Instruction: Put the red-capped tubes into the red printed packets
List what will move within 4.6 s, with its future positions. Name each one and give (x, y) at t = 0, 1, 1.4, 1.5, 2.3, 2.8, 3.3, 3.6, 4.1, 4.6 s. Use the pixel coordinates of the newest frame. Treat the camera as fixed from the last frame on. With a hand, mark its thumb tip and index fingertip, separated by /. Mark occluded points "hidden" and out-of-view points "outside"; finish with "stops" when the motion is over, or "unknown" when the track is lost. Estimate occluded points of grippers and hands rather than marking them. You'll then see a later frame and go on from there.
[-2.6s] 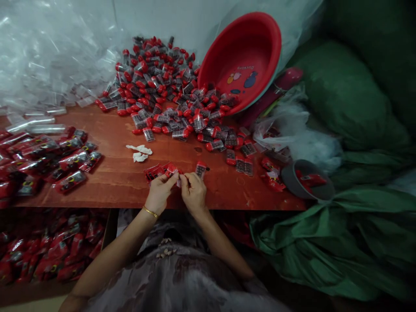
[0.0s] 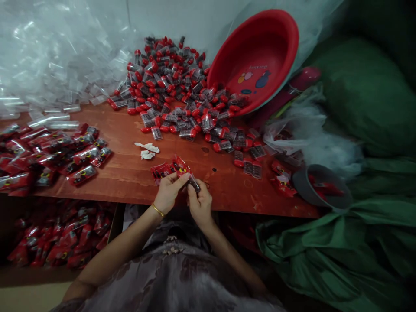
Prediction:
red printed packet: (183, 168) (186, 168) (189, 166) (192, 167) (207, 177) (208, 182) (204, 179) (204, 180) (203, 176) (200, 176)
left hand: (190, 175)/(190, 177) (193, 173)/(193, 181) (190, 176)/(193, 177) (192, 176)/(196, 174) (199, 185)/(203, 180) (197, 187)/(204, 174) (199, 185)/(202, 179) (199, 184)/(201, 180) (203, 183)/(202, 180) (202, 184)/(199, 182)
right hand: (189, 185)/(189, 182) (192, 183)/(188, 185) (194, 186)/(190, 182) (198, 184)/(195, 175) (202, 185)/(203, 180) (199, 188)/(199, 185) (197, 186)/(196, 182) (202, 185)/(201, 177) (204, 186)/(201, 180) (205, 182)/(201, 181)

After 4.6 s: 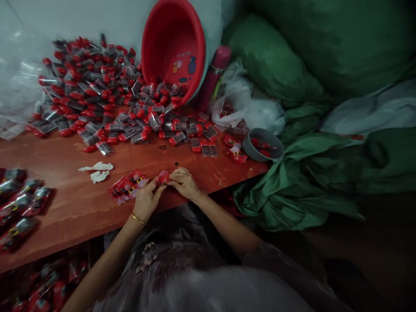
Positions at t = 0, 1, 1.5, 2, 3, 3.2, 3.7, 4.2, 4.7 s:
crumpled white tissue: (98, 172) (98, 172) (98, 172) (98, 172) (98, 172) (98, 172) (105, 170) (97, 159) (96, 169)
red-capped tube: (196, 146) (196, 146) (196, 146) (171, 155) (162, 158) stops
right hand: (167, 183)/(165, 182) (162, 187)/(164, 183) (182, 167)/(183, 160) (176, 156)/(183, 146) (175, 157)/(176, 152) stops

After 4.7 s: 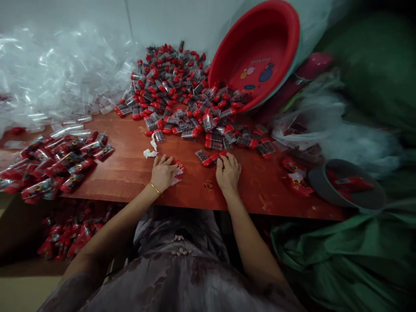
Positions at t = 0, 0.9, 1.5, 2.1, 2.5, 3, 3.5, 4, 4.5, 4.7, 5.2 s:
red-capped tube: (203, 158) (203, 158) (203, 158) (203, 154) (205, 175) (206, 171) (209, 191) (204, 190) (199, 185) (201, 186) (194, 185)
red printed packet: hidden (179, 161) (187, 161) (172, 166) (171, 171) (177, 171) (178, 176) (183, 181) (179, 173) (182, 174) (173, 172)
left hand: (176, 169)/(179, 168) (177, 164)/(177, 160) (175, 162)/(174, 157) (174, 163)/(172, 166) (171, 166)/(168, 170) (178, 171)/(175, 177) (181, 173)/(179, 179) (187, 179)/(186, 179) (187, 180)/(189, 181) (190, 182)/(189, 182) (189, 177)/(190, 177)
right hand: (219, 160)/(219, 156) (187, 162)/(188, 174) (197, 160)/(196, 169) (198, 156)/(196, 154) (213, 173)/(207, 165) (202, 173)/(208, 173) (206, 196)/(204, 191) (199, 193)/(197, 191) (196, 187)/(193, 186) (197, 188)/(195, 186) (188, 186)/(186, 186)

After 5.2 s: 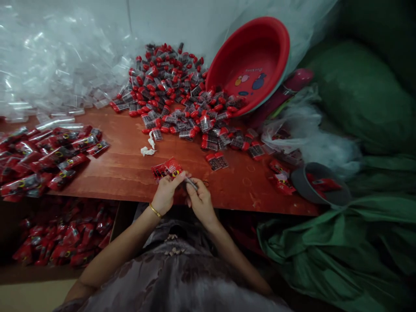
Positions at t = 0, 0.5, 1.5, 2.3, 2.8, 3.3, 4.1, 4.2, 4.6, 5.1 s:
red printed packet: (175, 169) (176, 166) (175, 167) (188, 169) (174, 174) (78, 171) stops
red-capped tube: (213, 162) (213, 162) (213, 162) (213, 162) (213, 162) (206, 164) (209, 167) (209, 167) (209, 167) (207, 175)
red printed packet: hidden hidden hidden hidden hidden (173, 173) (178, 161) (181, 163) (180, 169) (184, 169)
left hand: (190, 174)/(189, 175) (186, 174)/(189, 178) (185, 171)/(186, 175) (197, 178)/(195, 189) (174, 177)/(178, 177) (160, 167)/(158, 161) (179, 171)/(173, 156) (181, 171)/(176, 161) (185, 168)/(180, 171) (183, 162)/(181, 167)
right hand: (187, 184)/(185, 183) (186, 180)/(183, 182) (186, 186)/(183, 186) (195, 184)/(191, 183) (184, 182)/(185, 187) (203, 172)/(206, 165) (185, 166)/(181, 171) (187, 167)/(183, 174) (191, 171)/(185, 174) (211, 177)/(206, 173)

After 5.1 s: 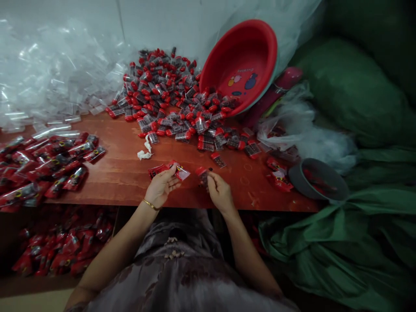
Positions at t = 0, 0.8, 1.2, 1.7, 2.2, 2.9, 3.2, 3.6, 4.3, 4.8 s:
red-capped tube: (203, 176) (192, 186) (188, 183) (186, 186) (188, 183) hidden hidden hidden hidden hidden
red printed packet: (180, 172) (180, 170) (177, 168) (180, 166) (178, 169) (193, 173) (196, 174) (200, 178) stops
left hand: (178, 165)/(177, 169) (191, 178)/(187, 176) (187, 176)/(186, 177) (191, 178)/(192, 179) (187, 179)/(189, 185) (196, 180)/(198, 178) (197, 182)/(198, 182) (200, 185)/(201, 178) (200, 186)/(202, 178) (195, 185)/(200, 178)
right hand: (208, 178)/(204, 175) (197, 185)/(191, 185) (190, 183)/(187, 183) (188, 182)/(184, 185) (191, 181)/(188, 183) (201, 177)/(198, 169) (204, 178)/(198, 175) (207, 181)/(202, 180) (203, 183)/(199, 184) (199, 183)/(197, 180)

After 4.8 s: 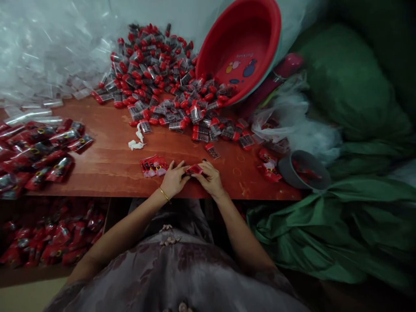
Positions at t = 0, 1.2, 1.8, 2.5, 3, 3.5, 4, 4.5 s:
left hand: (188, 176)/(193, 169) (193, 169)/(194, 165) (195, 171)/(195, 166) (193, 171)/(194, 166) (192, 170)/(191, 166) (188, 173)/(191, 163) (186, 174)/(189, 162) (191, 168)/(192, 162)
right hand: (192, 174)/(190, 171) (197, 171)/(194, 167) (199, 170)/(195, 171) (199, 170)/(196, 171) (195, 171)/(194, 165) (189, 171)/(190, 168) (184, 170)/(188, 168) (195, 168)/(192, 165)

